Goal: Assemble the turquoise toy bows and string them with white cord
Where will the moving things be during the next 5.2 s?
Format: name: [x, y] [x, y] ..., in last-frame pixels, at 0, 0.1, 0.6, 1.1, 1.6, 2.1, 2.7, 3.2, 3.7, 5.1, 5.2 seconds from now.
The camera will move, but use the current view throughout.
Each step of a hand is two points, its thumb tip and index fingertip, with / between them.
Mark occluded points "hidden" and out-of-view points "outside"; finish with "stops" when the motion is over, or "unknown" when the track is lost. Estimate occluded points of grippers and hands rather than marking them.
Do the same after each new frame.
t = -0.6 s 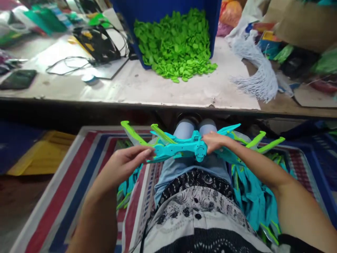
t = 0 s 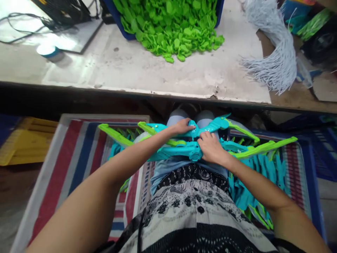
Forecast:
turquoise toy bow: [194, 152] [193, 151] [192, 159] stops
turquoise toy bow: [191, 145] [190, 144] [190, 152] [196, 153] stops
small green plastic cap: hidden hidden hidden hidden hidden [205, 52] [204, 64] [196, 121] [196, 123] stops
left hand: [196, 127]/[193, 122] [195, 124]/[193, 120] [194, 123]/[194, 123] [197, 120]/[194, 121] [195, 119]/[195, 120] [192, 119]/[193, 120] [192, 120]/[193, 121] [192, 119]/[195, 121] [191, 118]/[192, 121] [194, 121]/[193, 122] [195, 121]/[192, 122]
right hand: [203, 149]/[200, 144] [201, 151]/[198, 144] [199, 161]/[188, 147] [244, 86]/[238, 87] [198, 50]/[203, 37] [203, 59]/[203, 53] [204, 62]/[204, 64] [195, 122]/[197, 122] [198, 121]/[196, 120] [193, 126]/[194, 118] [192, 126]/[192, 120]

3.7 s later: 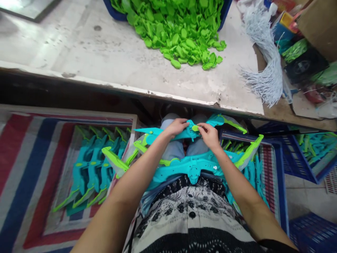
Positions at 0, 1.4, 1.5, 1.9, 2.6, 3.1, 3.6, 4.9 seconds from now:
turquoise toy bow: [194, 171] [194, 171] [194, 171] [194, 171] [196, 168] [199, 174] [204, 181] [198, 182]
small green plastic cap: hidden hidden hidden hidden [222, 71] [217, 168] [206, 184] hidden
left hand: [190, 124]/[190, 127] [194, 127]/[191, 128] [194, 127]/[190, 128] [192, 125]/[189, 120] [196, 172]/[192, 156] unknown
right hand: [197, 127]/[195, 126] [190, 131]/[191, 123] [189, 132]/[189, 124] [193, 106]/[190, 107] [220, 75]/[218, 72] [218, 169]/[211, 163] [203, 180]/[200, 183] [194, 191]/[196, 167]

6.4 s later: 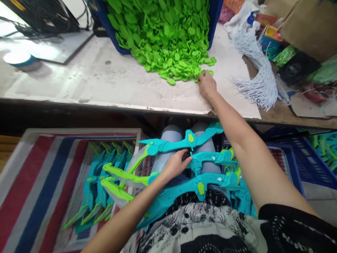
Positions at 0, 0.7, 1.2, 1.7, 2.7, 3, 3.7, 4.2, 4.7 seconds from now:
turquoise toy bow: [190, 139] [190, 139] [190, 139] [190, 139] [190, 139] [191, 138] [190, 138] [190, 138] [194, 146]
turquoise toy bow: [201, 187] [201, 187] [201, 187] [201, 187] [201, 187] [201, 187] [197, 181] [196, 171] [204, 200]
turquoise toy bow: [195, 164] [197, 160] [196, 160] [197, 159] [196, 162] [197, 164] [195, 165] [194, 162] [197, 186]
small green plastic cap: [201, 188] [201, 188] [201, 188] [201, 188] [201, 188] [201, 188] [198, 184] [198, 176] [206, 204]
small green plastic cap: [201, 75] [198, 162] [197, 162] [197, 164] [197, 163] [197, 165] [196, 165] hidden hidden
left hand: [192, 157]/[190, 152] [198, 154]/[190, 158] [198, 156]/[190, 160] [199, 160]/[192, 160] [190, 170]/[189, 155] [184, 168]/[189, 155] [180, 176]/[183, 162] [180, 167]/[180, 165] [172, 211]/[178, 194]
right hand: [198, 79]/[198, 79] [198, 160]/[197, 163] [194, 163]/[201, 157] [194, 165]/[196, 147] [197, 147]/[192, 133] [197, 145]/[192, 132] [197, 144]/[191, 132] [197, 145]/[192, 133] [200, 152]/[197, 148]

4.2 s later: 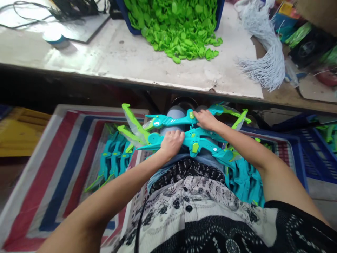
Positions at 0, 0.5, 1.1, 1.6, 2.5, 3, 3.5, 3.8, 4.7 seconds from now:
turquoise toy bow: [191, 117] [194, 124] [188, 118] [187, 118] [193, 119] [196, 119] [196, 116] stops
turquoise toy bow: [195, 145] [198, 161] [190, 150] stops
turquoise toy bow: [193, 135] [192, 145] [185, 143] [188, 138] stops
small green plastic cap: [195, 147] [198, 161] [187, 144] hidden hidden hidden hidden hidden hidden
small green plastic cap: hidden hidden hidden hidden [208, 54] [201, 116] [196, 116] [197, 120] [197, 120]
left hand: [180, 139]/[180, 138] [169, 164]/[176, 154] [179, 155]/[177, 153] [178, 147]/[177, 146] [197, 116]/[195, 113] [200, 111]/[196, 112] [199, 109]/[197, 112] [199, 114]/[197, 111] [199, 113]/[198, 110]
right hand: [197, 124]/[193, 112] [199, 128]/[197, 126] [193, 112]/[191, 108] [204, 139]/[204, 138] [211, 51]/[210, 53] [203, 117]/[199, 114] [196, 117]/[193, 116] [194, 121]/[200, 116] [195, 119]/[199, 113]

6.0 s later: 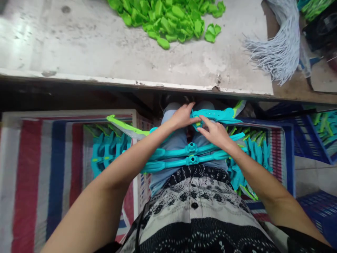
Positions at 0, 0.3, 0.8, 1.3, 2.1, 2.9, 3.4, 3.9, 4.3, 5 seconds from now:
turquoise toy bow: [192, 148] [192, 146] [193, 143] [197, 138] [194, 139] [195, 140] [194, 139] [195, 137] [195, 139] [195, 140]
small green plastic cap: hidden [211, 37] [208, 33] [205, 136] [196, 144] [197, 146] [196, 142] stops
left hand: [199, 118]/[195, 103] [197, 148]/[194, 141] [195, 143]/[189, 146] [198, 137]/[196, 139] [193, 136]/[190, 141] [198, 147]/[197, 143] [199, 145]/[194, 142] unknown
right hand: [198, 129]/[198, 115] [210, 146]/[207, 140] [208, 29]/[209, 36] [207, 132]/[202, 131] [194, 142]/[194, 143] [195, 150]/[193, 142] [195, 147]/[194, 141] [196, 145]/[196, 131] [196, 135]/[197, 130] [227, 33]/[228, 46]

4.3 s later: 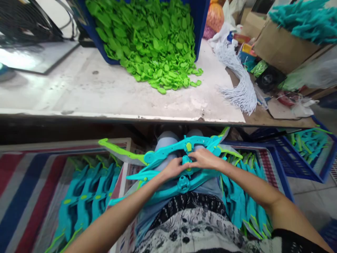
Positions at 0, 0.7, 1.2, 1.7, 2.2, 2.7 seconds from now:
turquoise toy bow: [183, 184] [184, 181] [190, 184] [191, 186] [192, 183] [190, 181]
small green plastic cap: hidden [203, 88] [199, 184] [193, 187] [194, 186] [191, 183]
left hand: [191, 163]/[186, 168] [184, 182]/[184, 180] [191, 183]/[182, 189] [194, 179]/[186, 190] [195, 184]/[190, 189] [194, 183]/[185, 189]
right hand: [188, 159]/[188, 155] [205, 85]/[207, 92] [200, 185]/[199, 185] [195, 187]/[193, 188] [193, 191]/[195, 176] [187, 189]/[190, 182]

